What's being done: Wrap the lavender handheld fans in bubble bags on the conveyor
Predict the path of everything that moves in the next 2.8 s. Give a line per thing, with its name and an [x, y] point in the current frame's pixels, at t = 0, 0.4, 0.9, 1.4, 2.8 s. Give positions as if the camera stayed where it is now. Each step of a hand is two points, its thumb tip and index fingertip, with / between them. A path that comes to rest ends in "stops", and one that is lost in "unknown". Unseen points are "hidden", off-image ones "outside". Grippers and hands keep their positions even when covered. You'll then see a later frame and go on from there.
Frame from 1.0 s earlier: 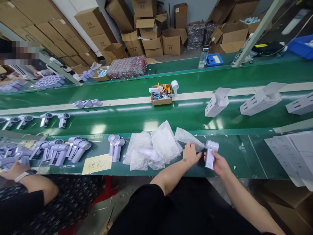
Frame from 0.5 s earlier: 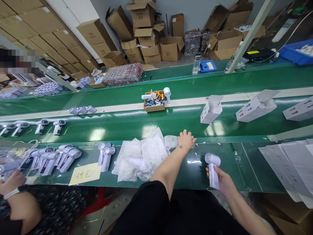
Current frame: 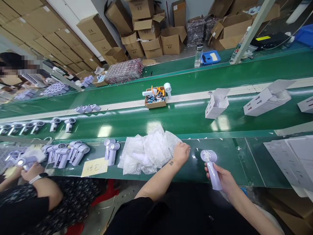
lavender handheld fan: [212, 168] [198, 179] [188, 198] [178, 190] [212, 186]
clear bubble bag: [174, 143] [186, 161] [173, 160] [166, 162] [207, 186]
left hand: [189, 148]/[190, 149] [184, 167]/[183, 161] [173, 172]/[175, 171] [170, 168]/[173, 168] [197, 182]/[199, 169]
right hand: [212, 166]/[208, 164] [198, 174]/[194, 169] [187, 198]/[185, 184] [173, 190]/[177, 177] [231, 186]/[228, 185]

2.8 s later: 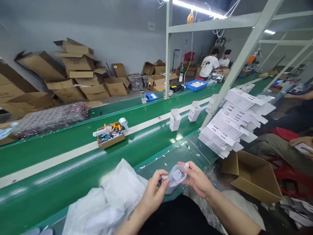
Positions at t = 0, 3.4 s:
left hand: [168, 181]/[166, 171] outside

